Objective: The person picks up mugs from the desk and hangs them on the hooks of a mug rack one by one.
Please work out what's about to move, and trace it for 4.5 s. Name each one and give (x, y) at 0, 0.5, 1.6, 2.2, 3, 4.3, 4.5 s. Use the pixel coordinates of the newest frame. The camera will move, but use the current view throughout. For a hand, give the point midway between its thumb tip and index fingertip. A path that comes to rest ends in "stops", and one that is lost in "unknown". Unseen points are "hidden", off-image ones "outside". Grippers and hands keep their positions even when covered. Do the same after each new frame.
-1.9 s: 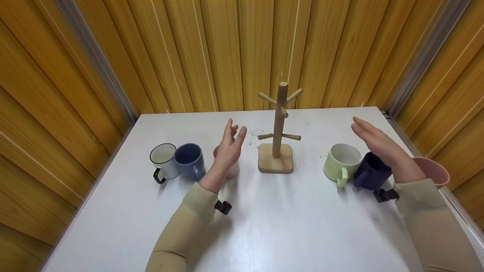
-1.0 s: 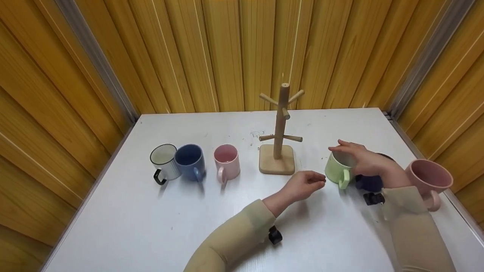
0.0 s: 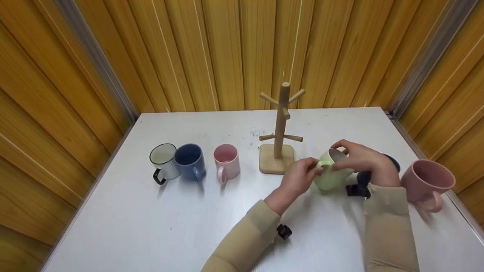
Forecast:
light green ribbed mug: (332, 171) (295, 167) (267, 157) stops
left hand: (327, 171) (296, 151) (257, 151) (260, 152) (258, 147) (265, 140) (263, 139)
right hand: (334, 161) (306, 166) (278, 154) (280, 157) (278, 158) (295, 143) (295, 148)

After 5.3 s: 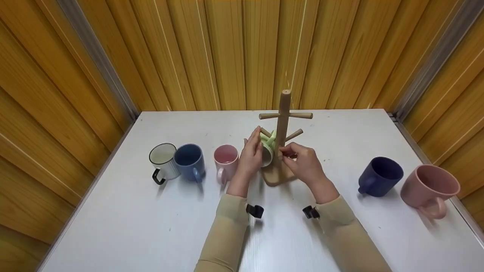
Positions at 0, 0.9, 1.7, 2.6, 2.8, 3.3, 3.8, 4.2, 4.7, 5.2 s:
light green ribbed mug: (267, 150) (259, 144) stops
dark navy mug: (381, 177) (381, 177) (381, 177) (374, 179) (374, 178) (350, 171) (327, 173) (309, 173) (296, 175) (289, 177)
left hand: (265, 137) (289, 153) (289, 154) (288, 154) (288, 154) (288, 154) (289, 154) (285, 156) (289, 178) (281, 183)
right hand: (285, 156) (304, 147) (356, 140) (379, 176) (377, 176) (355, 173) (335, 173) (322, 169) (306, 165) (299, 170)

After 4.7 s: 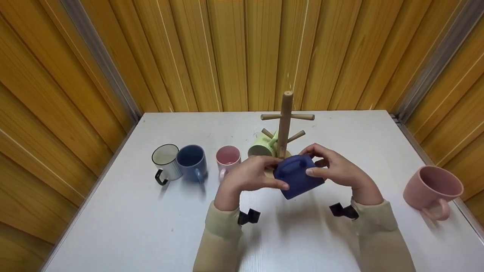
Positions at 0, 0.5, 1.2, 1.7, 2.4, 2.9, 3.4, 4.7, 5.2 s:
light green ribbed mug: (262, 147) (262, 147) (262, 147) (262, 147) (262, 147) (262, 147) (263, 142) (306, 143) (305, 148)
dark navy mug: (298, 176) (291, 178) (285, 170) (283, 168) (285, 169) (290, 170) (289, 168) (270, 152) (266, 142)
left hand: (291, 179) (282, 184) (276, 176) (276, 172) (281, 163) (289, 158) (287, 156) (272, 130) (285, 138)
right hand: (308, 166) (301, 171) (295, 167) (294, 166) (294, 166) (303, 144) (304, 137) (293, 157) (291, 157)

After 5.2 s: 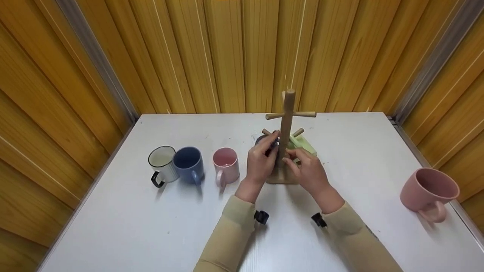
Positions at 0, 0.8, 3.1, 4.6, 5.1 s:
large dusty pink mug: (429, 193) (429, 193) (404, 192) (299, 179) (295, 173)
left hand: (282, 140) (293, 154) (293, 154) (289, 186) (289, 181)
right hand: (289, 159) (324, 146) (408, 182) (309, 166) (305, 167)

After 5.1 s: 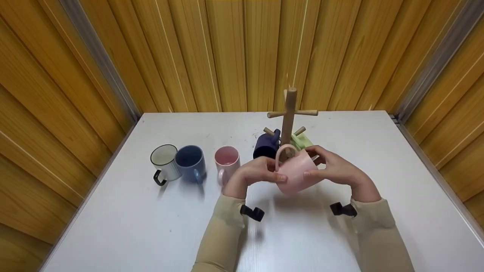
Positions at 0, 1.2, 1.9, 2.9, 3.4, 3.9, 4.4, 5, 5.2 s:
small light pink mug: (227, 162) (227, 162) (230, 163) (232, 159) (240, 155) (266, 176) (267, 170) (273, 138) (275, 136)
left hand: (290, 180) (282, 177) (231, 164) (228, 158) (235, 150) (263, 166) (264, 166) (263, 136) (265, 137)
right hand: (307, 165) (305, 164) (306, 164) (304, 163) (305, 156) (278, 176) (281, 175) (288, 140) (289, 135)

